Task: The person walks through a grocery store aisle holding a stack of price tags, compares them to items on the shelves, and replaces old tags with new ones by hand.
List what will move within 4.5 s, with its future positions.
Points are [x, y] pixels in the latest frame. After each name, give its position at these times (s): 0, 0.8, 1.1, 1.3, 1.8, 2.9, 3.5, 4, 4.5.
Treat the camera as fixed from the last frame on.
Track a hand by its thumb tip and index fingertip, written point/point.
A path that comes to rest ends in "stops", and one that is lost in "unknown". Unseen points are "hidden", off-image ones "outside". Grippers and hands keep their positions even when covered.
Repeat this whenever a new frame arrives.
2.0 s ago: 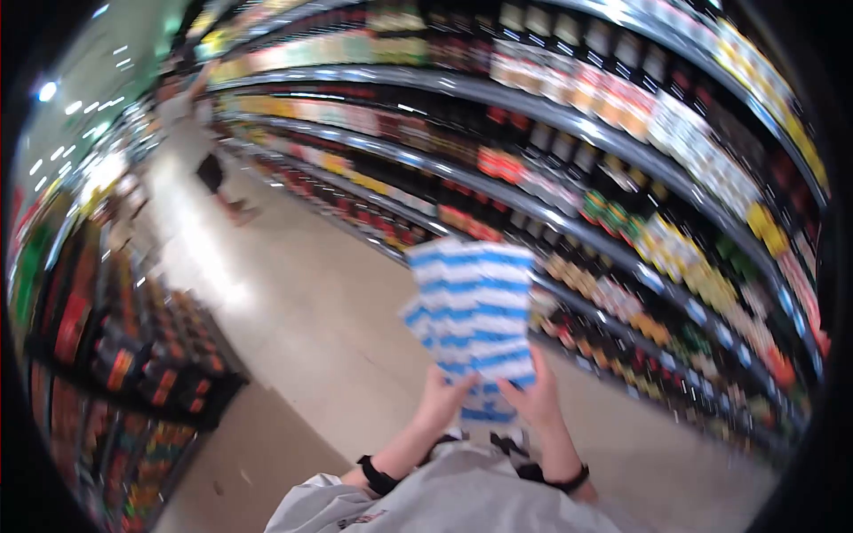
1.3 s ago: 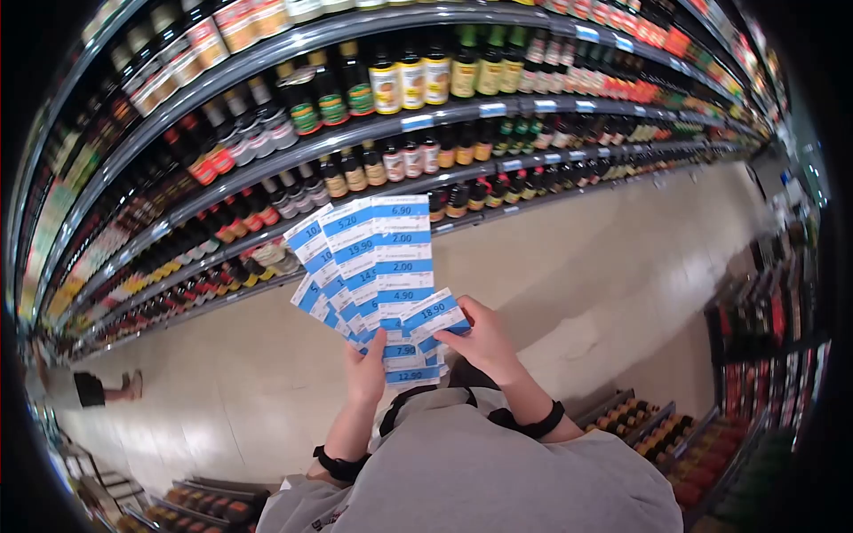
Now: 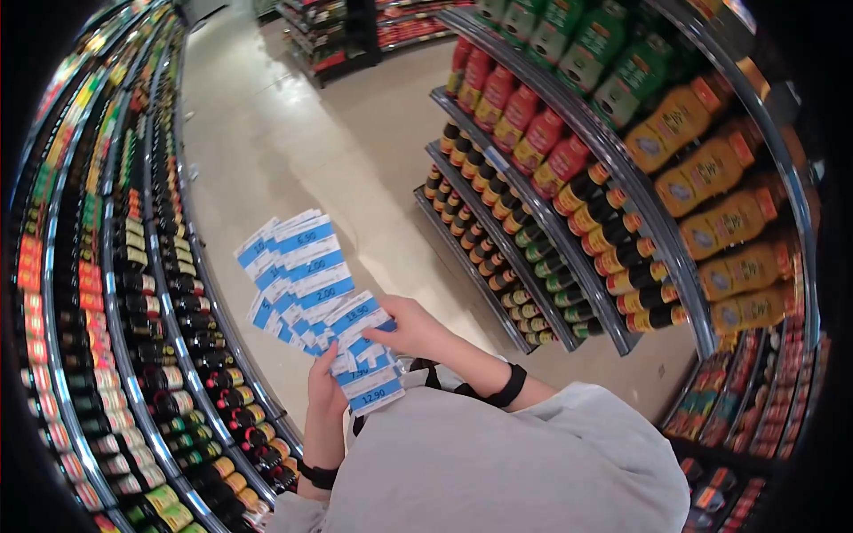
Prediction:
stack of blue and white price tag strips: [313, 293] [246, 241] [210, 257] [209, 258] [221, 147] [199, 63] [254, 32] outside outside
short blue and white price tag piece (18.90/8.90): [359, 322] [268, 286] [235, 291] [219, 283] [237, 158] [212, 23] outside outside outside
left hand: [334, 342]/[348, 326] [250, 302]/[261, 282] [209, 306]/[234, 284] [221, 304]/[233, 286] [227, 175]/[238, 169] [209, 69]/[213, 68] [259, 39]/[262, 38] [327, 6]/[333, 8] outside
right hand: [369, 335]/[369, 321] [267, 300]/[280, 279] [236, 304]/[246, 286] [220, 296]/[230, 274] [243, 163]/[253, 155] [216, 19]/[215, 20] outside outside outside

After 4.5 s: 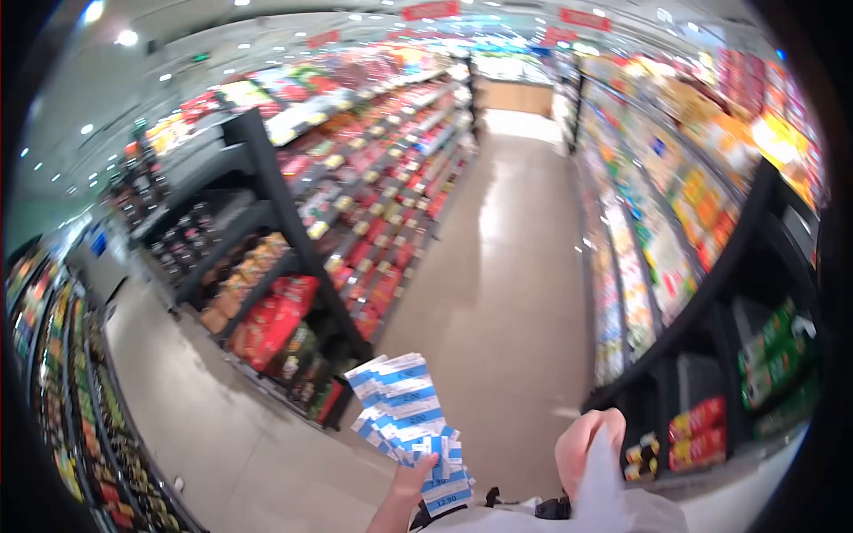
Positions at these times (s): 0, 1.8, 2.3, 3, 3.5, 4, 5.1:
stack of blue and white price tag strips: [408, 421] [118, 456] [116, 438] [102, 386] [97, 363] [104, 317] [140, 251]
short blue and white price tag piece (18.90/8.90): [600, 486] [74, 367] [77, 330] [75, 330] [67, 319] [84, 278] [124, 225]
left hand: [433, 455]/[431, 440] [128, 454]/[128, 451] [122, 436]/[122, 435] [107, 386]/[109, 386] [100, 367]/[102, 366] [106, 323]/[109, 322] [139, 256]/[142, 256]
right hand: [590, 473]/[594, 469] [73, 364]/[77, 368] [76, 330]/[79, 336] [77, 315]/[77, 321] [68, 311]/[67, 317] [87, 273]/[85, 276] [124, 224]/[124, 225]

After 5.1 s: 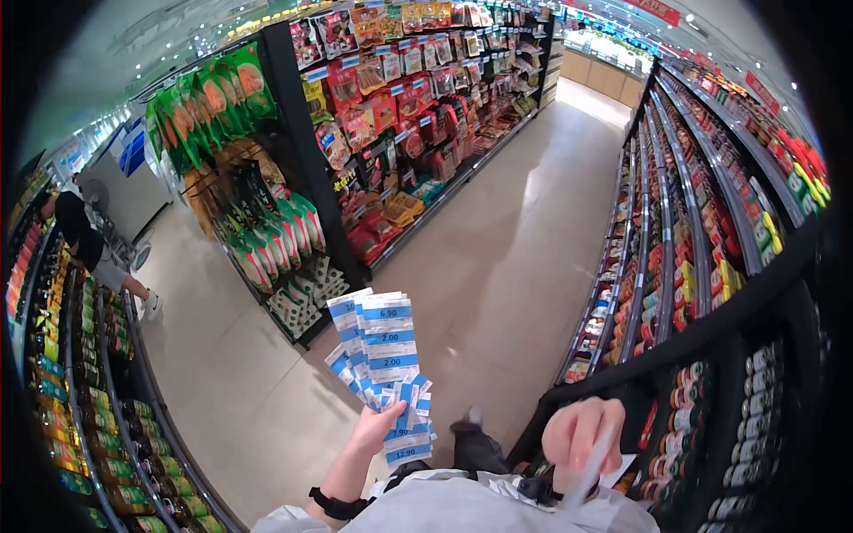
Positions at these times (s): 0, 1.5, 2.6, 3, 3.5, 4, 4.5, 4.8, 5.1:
stack of blue and white price tag strips: [382, 366] [468, 172] [528, 133] [513, 100] [489, 96] [480, 94] [457, 81] [455, 83] [450, 85]
short blue and white price tag piece (18.90/8.90): [590, 469] [490, 195] [545, 145] [529, 116] [509, 102] [502, 96] [477, 78] stops
left hand: [403, 404]/[404, 392] [469, 186]/[475, 190] [535, 142]/[534, 148] [523, 108]/[522, 113] [502, 103]/[498, 105] [497, 99]/[491, 102] [480, 87]/[473, 89] [476, 87]/[470, 90] [470, 89]/[465, 90]
right hand: [605, 467]/[589, 467] [490, 193]/[495, 190] [547, 144]/[548, 140] [532, 115]/[534, 112] [512, 102]/[511, 100] [505, 95]/[501, 93] [482, 78]/[481, 79] stops

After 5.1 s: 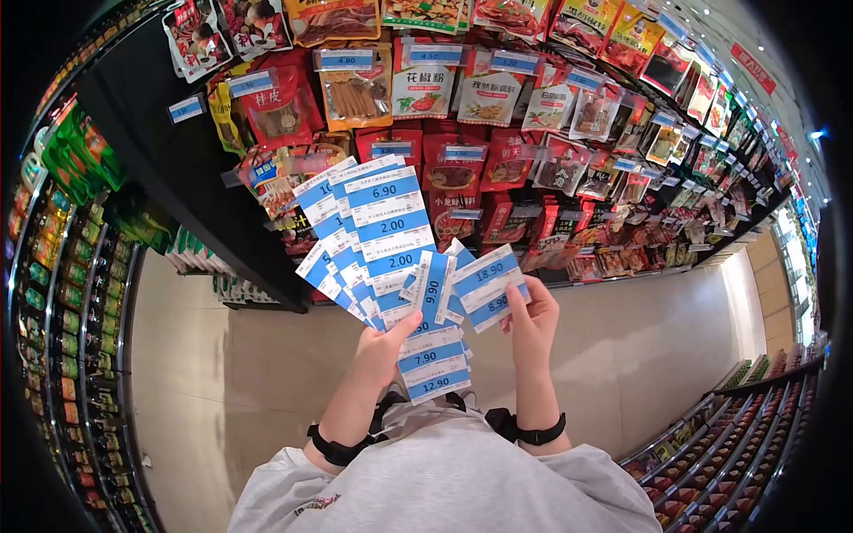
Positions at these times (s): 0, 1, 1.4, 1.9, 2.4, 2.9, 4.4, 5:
stack of blue and white price tag strips: [384, 264] [375, 265] [388, 273] [396, 282] [396, 284] [399, 290] [407, 285] [402, 294]
short blue and white price tag piece (18.90/8.90): [490, 286] [438, 297] [478, 299] [483, 286] [461, 297] [451, 309] [522, 289] [471, 311]
left hand: [417, 317]/[420, 300] [396, 311]/[406, 294] [400, 313]/[405, 294] [376, 303]/[395, 291] [390, 312]/[400, 299] [399, 316]/[407, 304] [386, 317]/[384, 300] [392, 317]/[396, 307]
right hand: [511, 287]/[506, 282] [445, 302]/[468, 264] [487, 300]/[492, 275] [486, 291]/[501, 266] [468, 299]/[474, 276] [457, 311]/[462, 290] [526, 297]/[530, 275] [477, 315]/[482, 291]

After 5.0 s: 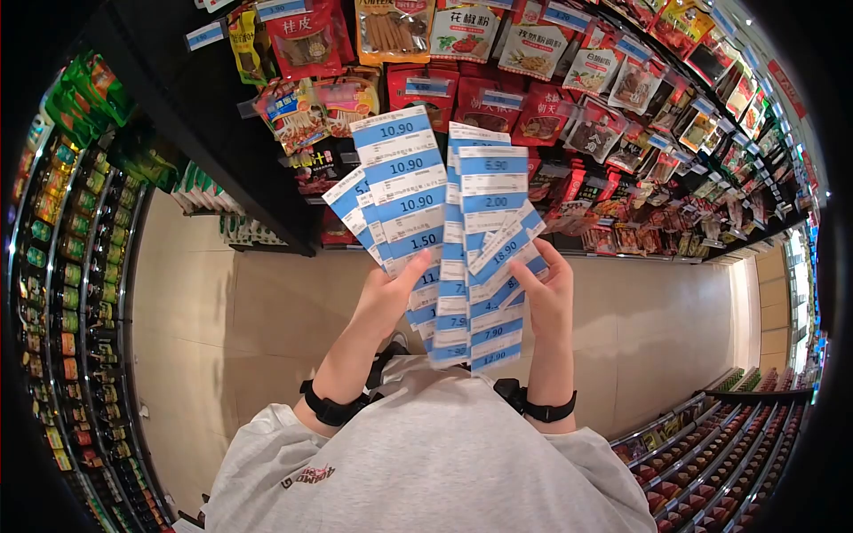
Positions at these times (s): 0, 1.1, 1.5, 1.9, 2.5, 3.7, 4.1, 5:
stack of blue and white price tag strips: [436, 232] [467, 247] [470, 241] [467, 237] [474, 243] [464, 251] [471, 255] [608, 279]
short blue and white price tag piece (18.90/8.90): [508, 259] [507, 261] [508, 262] [516, 259] [529, 256] [522, 260] hidden hidden
left hand: [424, 255]/[427, 246] [429, 244]/[455, 241] [442, 254]/[443, 236] [421, 245]/[432, 237] [418, 250]/[431, 237] [420, 247]/[433, 234] [444, 257]/[445, 241] [584, 263]/[604, 274]
right hand: [514, 262]/[521, 238] [515, 267]/[525, 243] [513, 267]/[518, 246] [520, 263]/[530, 244] [533, 259]/[544, 242] [531, 261]/[540, 240] [520, 271]/[513, 258] [625, 298]/[631, 297]

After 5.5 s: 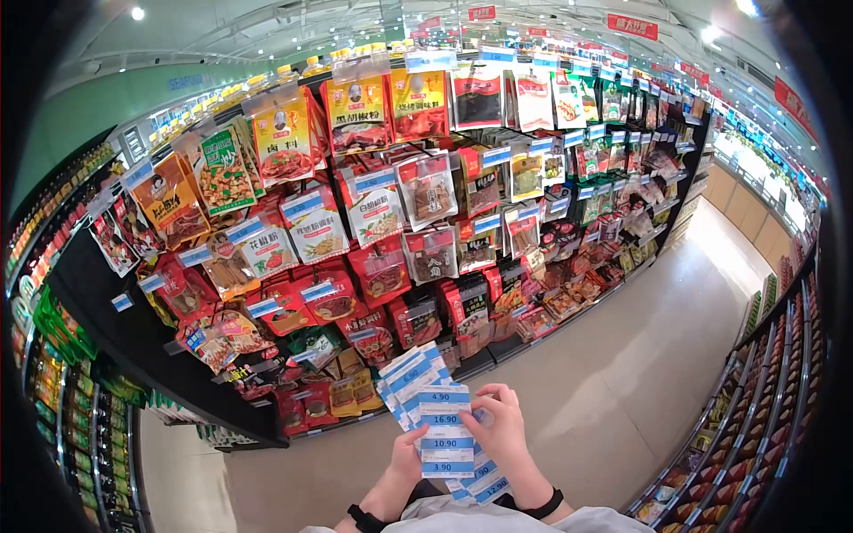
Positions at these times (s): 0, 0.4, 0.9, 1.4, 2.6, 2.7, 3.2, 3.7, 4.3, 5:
stack of blue and white price tag strips: [437, 421] [412, 403] [391, 365] [395, 336] [441, 328] [440, 327] [385, 340] [338, 355] [293, 387] [282, 402]
left hand: [422, 423]/[441, 415] [390, 400]/[408, 390] [389, 374]/[395, 356] [394, 340]/[391, 326] [449, 329]/[441, 322] [448, 330]/[439, 324] [391, 343]/[382, 335] [339, 357]/[334, 350] [292, 391]/[289, 380] [281, 407]/[277, 395]
right hand: [467, 414]/[475, 408] [451, 365]/[452, 365] [416, 335]/[418, 330] [464, 281]/[461, 281] [553, 149]/[564, 113] [547, 151]/[558, 116] [472, 193]/[472, 173] [389, 293]/[376, 290] [388, 282]/[391, 204] [372, 398]/[316, 299]

